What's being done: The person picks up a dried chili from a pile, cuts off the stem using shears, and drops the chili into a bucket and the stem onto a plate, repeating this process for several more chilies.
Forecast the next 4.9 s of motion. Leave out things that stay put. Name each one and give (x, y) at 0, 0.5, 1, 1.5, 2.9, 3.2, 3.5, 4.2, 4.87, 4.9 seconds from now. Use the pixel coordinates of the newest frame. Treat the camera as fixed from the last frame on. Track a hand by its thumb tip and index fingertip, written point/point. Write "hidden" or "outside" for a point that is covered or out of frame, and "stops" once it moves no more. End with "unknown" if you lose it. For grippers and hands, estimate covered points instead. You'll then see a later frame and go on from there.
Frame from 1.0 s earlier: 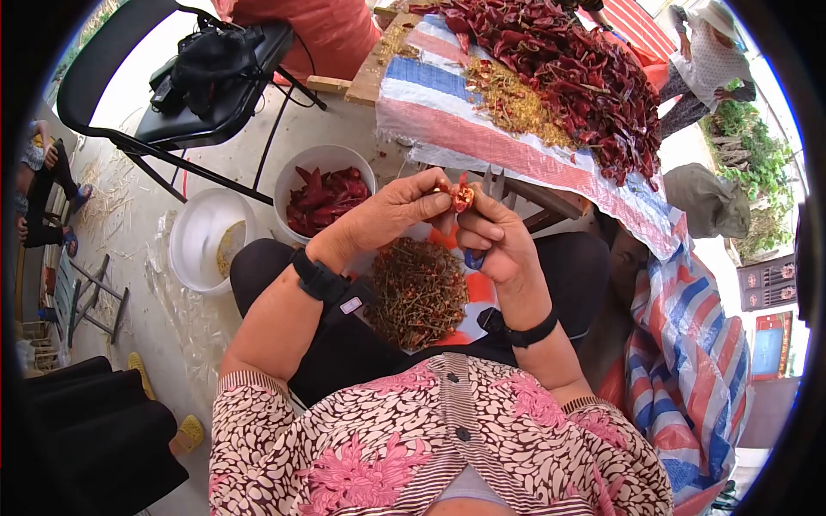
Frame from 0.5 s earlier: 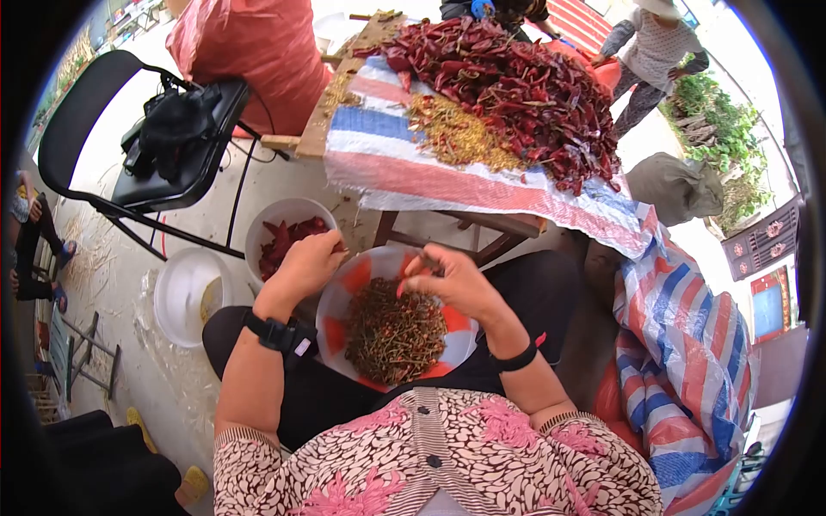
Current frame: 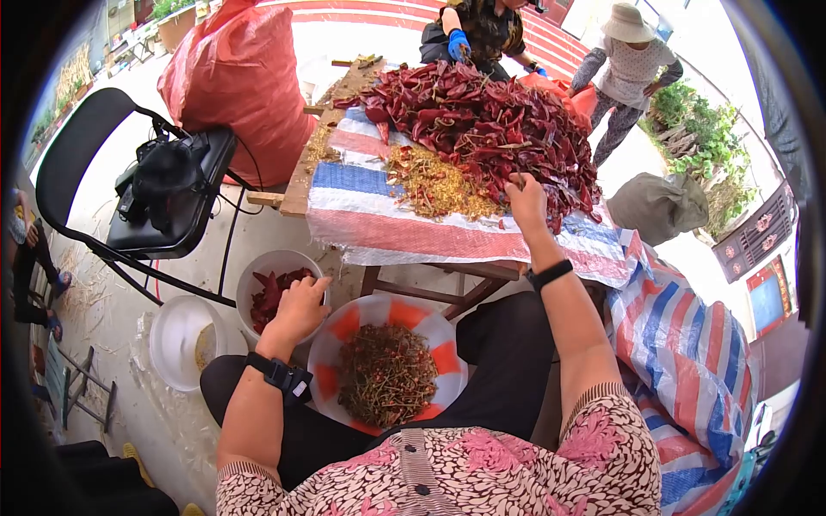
small shears with blue handles: (418, 308) (425, 293) (433, 278) (416, 303) hidden hidden (520, 227) (425, 291) (407, 297) (408, 295)
dried red chili: hidden (518, 161) (390, 267) (377, 292) hidden hidden hidden hidden hidden hidden
dried red chili: hidden hidden hidden hidden (526, 185) (546, 177) (504, 185) (371, 277) (372, 291) (372, 291)
left hand: (326, 309)/(328, 281) (336, 315)/(342, 295) (379, 291)/(375, 250) (373, 304)/(379, 284) (335, 288)/(339, 278) (335, 287)/(340, 278) (357, 290)/(362, 279) (373, 284)/(384, 271) (367, 286)/(384, 283) (367, 286)/(384, 285)
right hand: (508, 184)/(514, 178) (525, 160)/(525, 163) (415, 263)/(413, 262) (384, 302)/(384, 290) (534, 190)/(537, 183) (546, 188)/(554, 185) (509, 196)/(509, 195) (400, 280)/(399, 270) (381, 298)/(386, 289) (382, 296)/(388, 288)

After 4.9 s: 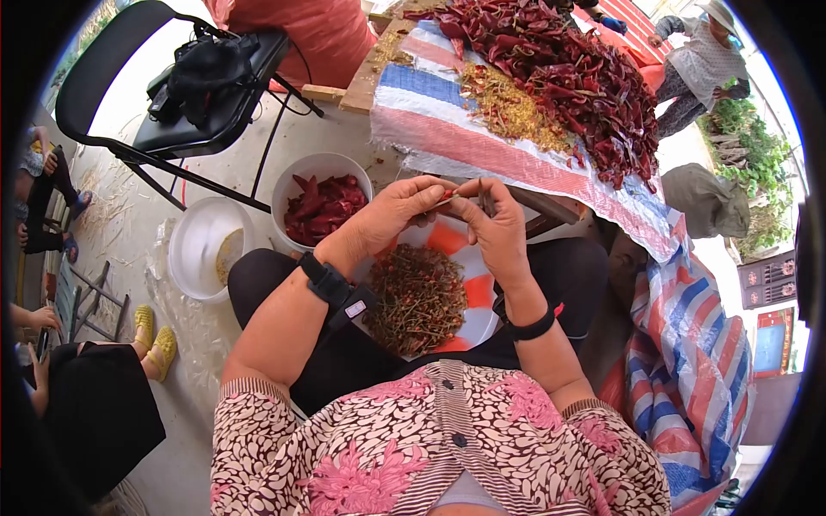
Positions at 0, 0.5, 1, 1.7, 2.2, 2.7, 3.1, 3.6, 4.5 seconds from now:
small shears with blue handles: (484, 206) (491, 210) (494, 217) (503, 234) (540, 216) (520, 207) (501, 200) (473, 189) (482, 209)
dried red chili: (444, 195) (449, 201) (447, 215) (429, 216) (358, 181) hidden hidden hidden hidden
dried red chili: hidden hidden hidden hidden hidden (581, 125) (570, 125) (444, 193) (441, 211)
left hand: (441, 188)/(456, 192) (447, 198)/(449, 194) (447, 210)/(448, 204) (430, 202)/(436, 205) (369, 174)/(370, 168) (389, 194)/(391, 179) (419, 190)/(425, 178) (454, 210)/(459, 180) (448, 222)/(447, 224)
right hand: (457, 202)/(462, 195) (470, 197)/(469, 194) (464, 213)/(469, 208) (497, 223)/(491, 220) (527, 218)/(529, 213) (588, 136)/(598, 130) (593, 135)/(592, 132) (461, 195)/(470, 184) (458, 198)/(456, 203)

